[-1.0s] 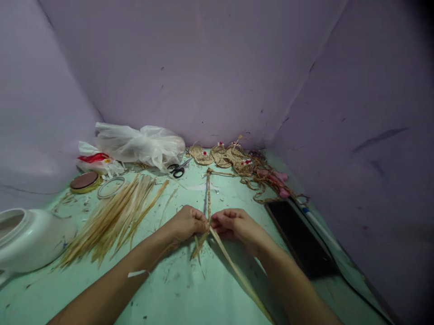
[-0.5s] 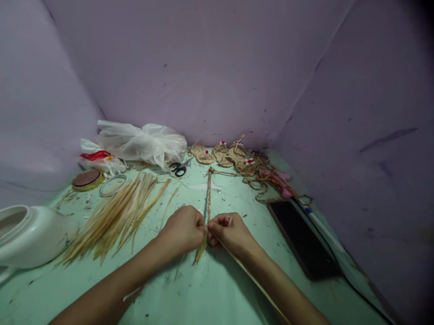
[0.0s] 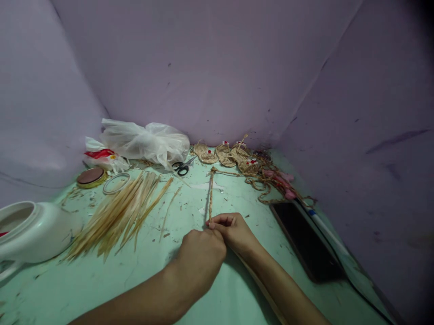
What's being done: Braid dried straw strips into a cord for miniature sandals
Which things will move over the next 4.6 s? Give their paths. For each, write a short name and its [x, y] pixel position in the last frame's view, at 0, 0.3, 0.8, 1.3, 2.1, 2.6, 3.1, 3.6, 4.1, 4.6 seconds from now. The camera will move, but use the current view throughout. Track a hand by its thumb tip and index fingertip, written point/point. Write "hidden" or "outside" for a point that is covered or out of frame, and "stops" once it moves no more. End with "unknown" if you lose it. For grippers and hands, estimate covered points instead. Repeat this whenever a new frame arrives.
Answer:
wide pale straw strip: [261, 285] [259, 283] [239, 282] [223, 282] [187, 280] [191, 284] [187, 284] [199, 283] [216, 284] [242, 268]
left hand: [208, 250]/[216, 243] [207, 218]/[209, 221] [204, 232]/[204, 235] [203, 233]/[205, 236] [209, 231]/[210, 233] [205, 231]/[205, 237] [202, 229]/[203, 236] [206, 231]/[206, 235] [206, 225]/[208, 225] [209, 223]/[206, 222]
right hand: [207, 225]/[210, 227] [208, 224]/[209, 227] [209, 229]/[207, 229] [213, 237]/[213, 241] [209, 226]/[214, 233] [210, 230]/[214, 232] [209, 225]/[216, 233] [209, 227]/[213, 231] [208, 234]/[208, 229] [208, 230]/[212, 231]

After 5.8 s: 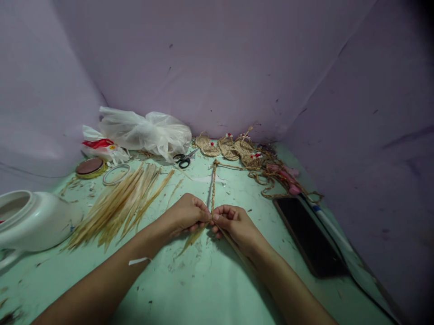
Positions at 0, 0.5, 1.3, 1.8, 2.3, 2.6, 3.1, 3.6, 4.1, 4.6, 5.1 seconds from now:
wide pale straw strip: [243, 258] [238, 274] [239, 276] [237, 255] [234, 235] [234, 249] [235, 274] [239, 275] [218, 272] [222, 272] [233, 280]
left hand: [207, 220]/[209, 222] [206, 217]/[208, 220] [207, 219]/[210, 221] [211, 219]/[212, 220] [211, 219]/[213, 220] [215, 219]/[212, 221] stops
right hand: [210, 216]/[215, 217] [213, 212]/[214, 220] [217, 214]/[217, 216] [214, 218]/[220, 222] [217, 220]/[223, 221] [216, 223]/[221, 223] [222, 214]/[225, 216] [216, 217]/[216, 222] [214, 231]/[217, 219] [217, 223]/[219, 215] [216, 238]/[222, 243]

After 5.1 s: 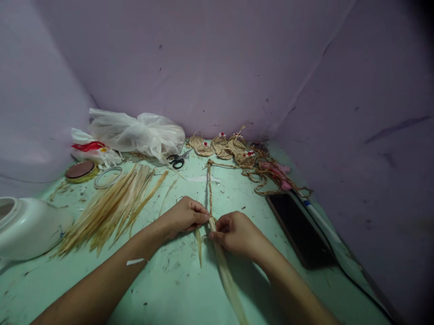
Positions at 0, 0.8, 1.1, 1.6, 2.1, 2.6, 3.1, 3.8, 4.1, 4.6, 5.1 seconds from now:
wide pale straw strip: [228, 277] [258, 281] [234, 279] [234, 279] [234, 279] [211, 290] [220, 318] [217, 231] [247, 279] [221, 214] [227, 243]
left hand: [211, 219]/[209, 223] [209, 218]/[208, 219] [209, 218]/[208, 220] [209, 219]/[210, 218] [209, 219]/[208, 220] [207, 215]/[205, 213] [204, 212]/[203, 211] [211, 216]/[209, 219] [214, 217]/[210, 221] [211, 219]/[210, 222] [207, 221]/[209, 223]
right hand: [211, 237]/[216, 241] [245, 294]/[232, 287] [222, 225]/[221, 229] [211, 214]/[212, 218] [210, 212]/[213, 217] [223, 285]/[217, 280] [235, 299]/[232, 300] [218, 219]/[211, 220] [213, 222]/[206, 224] [229, 217]/[222, 218] [217, 224]/[208, 221]

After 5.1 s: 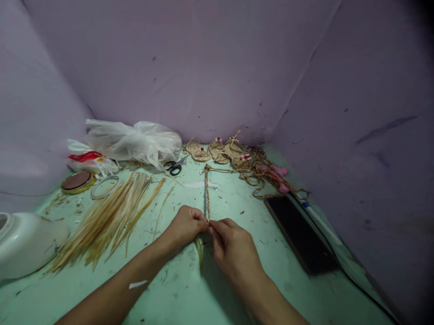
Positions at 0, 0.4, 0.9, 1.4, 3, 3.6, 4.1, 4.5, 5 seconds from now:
braided straw cord: [207, 195] [207, 195] [209, 196] [209, 195] [207, 196] [205, 206] [196, 177] [199, 194] [208, 193]
wide pale straw strip: [225, 251] [233, 284] [223, 282] [213, 280] [216, 279] [210, 260] [212, 241] [207, 261] [218, 274]
narrow golden straw strip: [144, 206] [144, 206] [144, 206] [144, 206] [144, 206] [144, 206] [139, 216] [244, 235] [236, 272]
left hand: [205, 229]/[207, 230] [207, 228]/[208, 229] [214, 224]/[209, 231] [213, 221]/[207, 226] [206, 228]/[207, 233] [200, 231]/[210, 231] [207, 229]/[215, 224] [200, 223]/[200, 227] [210, 223]/[208, 229]
right hand: [215, 232]/[206, 228] [211, 225]/[206, 225] [216, 227]/[215, 225] [216, 219]/[215, 220] [222, 227]/[222, 232] [185, 185]/[187, 187] [147, 183]/[148, 183] [220, 190]/[228, 192] [216, 228]/[212, 229]

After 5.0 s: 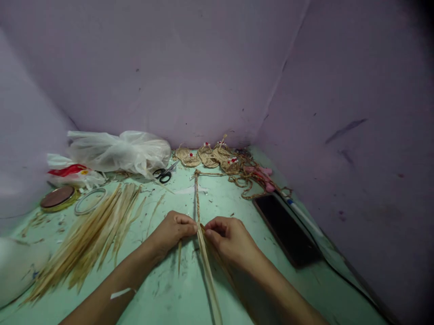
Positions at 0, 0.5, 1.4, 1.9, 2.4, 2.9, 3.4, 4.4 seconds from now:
wide pale straw strip: [210, 280] [210, 281] [207, 281] [222, 282] [239, 283] [235, 288] [238, 290] [257, 284]
narrow golden straw strip: [229, 275] [276, 312] [174, 285] [172, 287] [174, 296] outside hidden hidden
left hand: [200, 229]/[199, 236] [201, 232]/[200, 238] [203, 229]/[204, 234] [200, 231]/[201, 239] [198, 233]/[199, 241] [201, 243]/[203, 250] [193, 228]/[195, 231] [198, 237]/[201, 244]
right hand: [207, 233]/[203, 235] [207, 233]/[204, 235] [194, 227]/[201, 225] [195, 229]/[202, 233] [195, 231]/[205, 234] [199, 235]/[206, 235] [200, 235]/[202, 231] [208, 241]/[213, 247]

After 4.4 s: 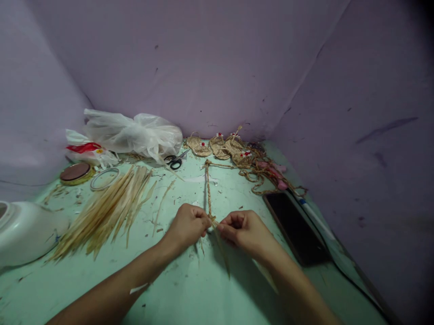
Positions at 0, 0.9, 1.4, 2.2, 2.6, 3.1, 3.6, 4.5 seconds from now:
wide pale straw strip: [264, 274] [269, 281] hidden hidden hidden hidden hidden [264, 265]
narrow golden straw strip: hidden [178, 253] [174, 257] [165, 268] [166, 269] [169, 268] [167, 273] [157, 270]
left hand: [206, 224]/[209, 230] [213, 223]/[209, 228] [215, 223]/[211, 235] [212, 224]/[206, 228] [208, 222]/[207, 223] [212, 219]/[206, 222] [213, 220]/[208, 222] [206, 222]/[194, 234]
right hand: [217, 228]/[221, 234] [218, 221]/[225, 226] [211, 222]/[217, 227] [210, 224]/[210, 225] [211, 222]/[211, 220] [212, 222]/[212, 222] [211, 226]/[213, 219] [216, 230]/[216, 234]

